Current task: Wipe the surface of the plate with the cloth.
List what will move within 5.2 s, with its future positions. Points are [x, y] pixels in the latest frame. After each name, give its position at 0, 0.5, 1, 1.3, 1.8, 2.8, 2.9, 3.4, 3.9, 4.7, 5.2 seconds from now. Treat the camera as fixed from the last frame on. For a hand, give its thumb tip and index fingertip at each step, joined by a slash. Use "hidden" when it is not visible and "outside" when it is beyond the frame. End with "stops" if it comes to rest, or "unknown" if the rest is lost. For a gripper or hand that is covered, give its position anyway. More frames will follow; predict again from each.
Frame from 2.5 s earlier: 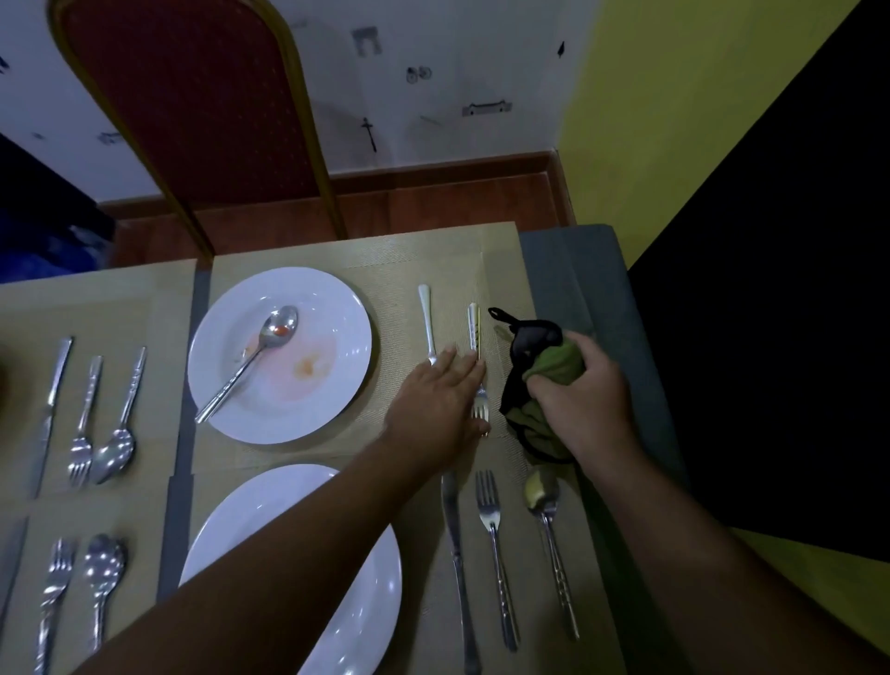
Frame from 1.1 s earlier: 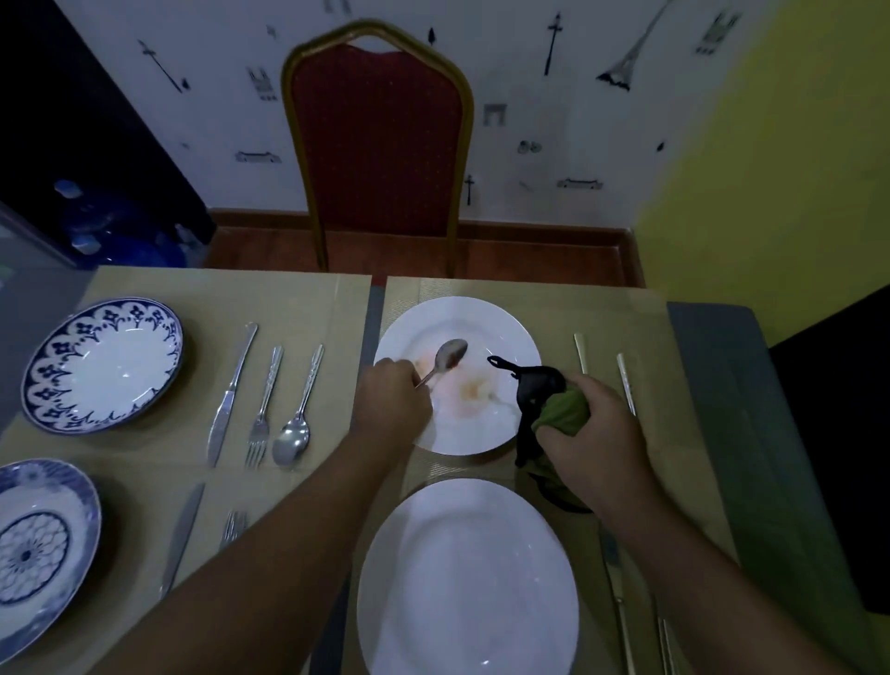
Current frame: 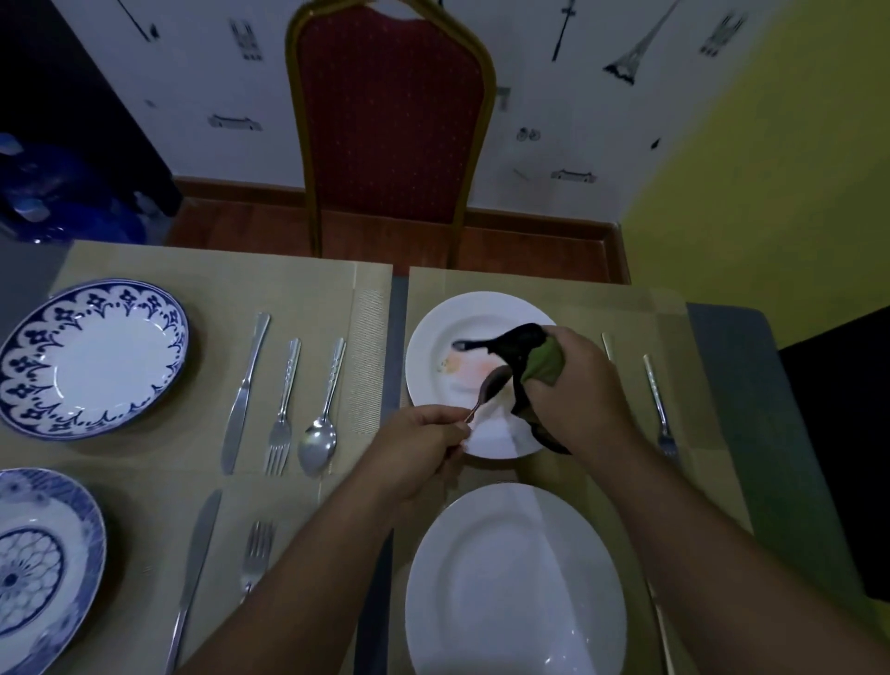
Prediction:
green cloth with black trim: [534, 373] [499, 382] [536, 378] [554, 407] [567, 424] [805, 458] [831, 459] [832, 463] [817, 465] [561, 383] [581, 393]
silver spoon: [471, 412] [472, 421] [465, 432] [478, 414] [509, 418] [689, 422] [701, 416] stops
left hand: [466, 428]/[476, 416] [463, 438]/[481, 424] [466, 445]/[476, 448] [483, 411]/[474, 421] [501, 389]/[520, 389] [698, 417]/[694, 411] [710, 411]/[708, 406] [709, 410]/[693, 399] [729, 472]/[716, 410] [451, 382]/[420, 360] [445, 385]/[458, 382]
right hand: [536, 374]/[529, 336] [500, 390]/[500, 349] [531, 365]/[532, 344] [553, 388]/[555, 365] [566, 404]/[570, 375] [803, 436]/[820, 406] [824, 437]/[850, 409] [820, 446]/[839, 416] [807, 450]/[824, 422] [558, 371]/[561, 334] [573, 387]/[576, 330]

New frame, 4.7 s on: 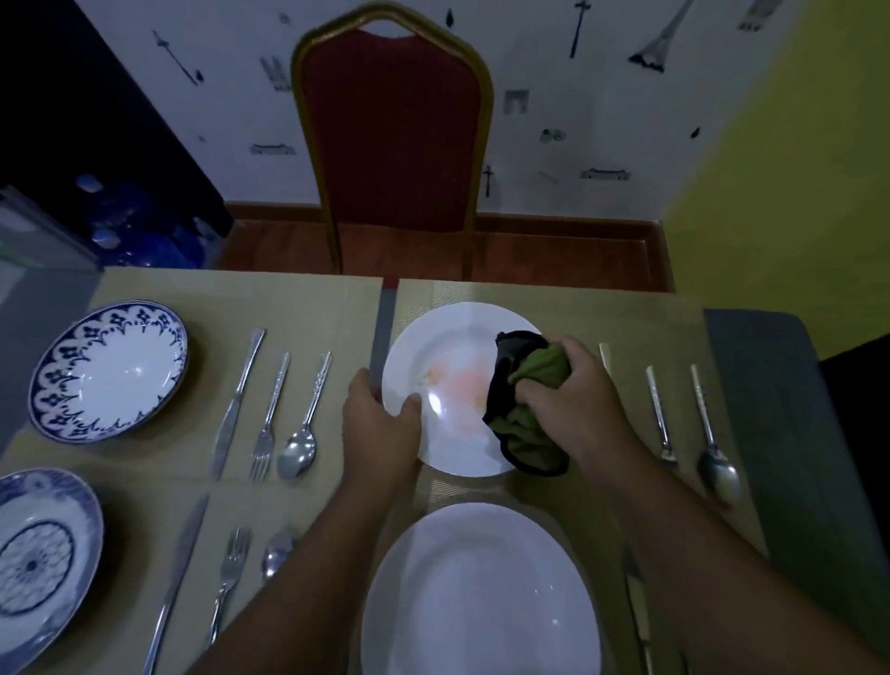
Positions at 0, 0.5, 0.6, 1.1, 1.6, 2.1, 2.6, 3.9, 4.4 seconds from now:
green cloth with black trim: [526, 399] [534, 412] [559, 417] [503, 592] [508, 531] [531, 591] outside [448, 621] [469, 579]
white round plate: [467, 388] [474, 391] [490, 406] [584, 564] [508, 560] [519, 596] [550, 595] [543, 603] [522, 582]
left hand: [418, 396]/[390, 374] [405, 401]/[423, 396] [408, 420]/[432, 412] [448, 596]/[491, 589] [373, 613]/[407, 596] [378, 633]/[410, 609] [400, 599]/[443, 606] [401, 647]/[440, 634] [392, 639]/[427, 624]
right hand: [522, 386]/[527, 347] [525, 406]/[530, 344] [550, 413]/[554, 333] [487, 634]/[467, 527] [495, 571]/[497, 491] [521, 622]/[521, 543] outside [442, 661]/[423, 576] [462, 620]/[449, 541]

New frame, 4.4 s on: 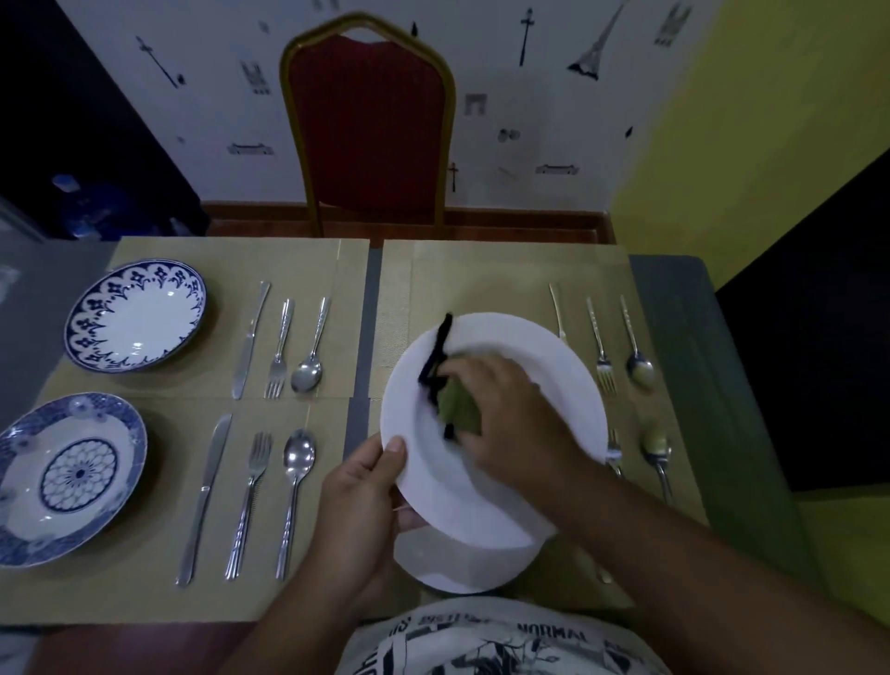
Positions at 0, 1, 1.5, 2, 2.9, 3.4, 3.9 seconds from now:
green cloth with black trim: [455, 399] [445, 456] [439, 449] [441, 389] [488, 325] [634, 410] [759, 511]
white round plate: [494, 430] [501, 444] [489, 439] [459, 369] [443, 318] stops
left hand: [402, 442]/[427, 432] [408, 449]/[431, 437] [402, 442]/[420, 427] [382, 373]/[401, 365] [395, 350]/[406, 357] [595, 404]/[582, 370] [737, 504]/[711, 471]
right hand: [451, 430]/[439, 373] [435, 483]/[420, 423] [431, 472]/[419, 416] [433, 415]/[428, 367] [480, 345]/[477, 303] [609, 423]/[628, 376] [741, 515]/[782, 470]

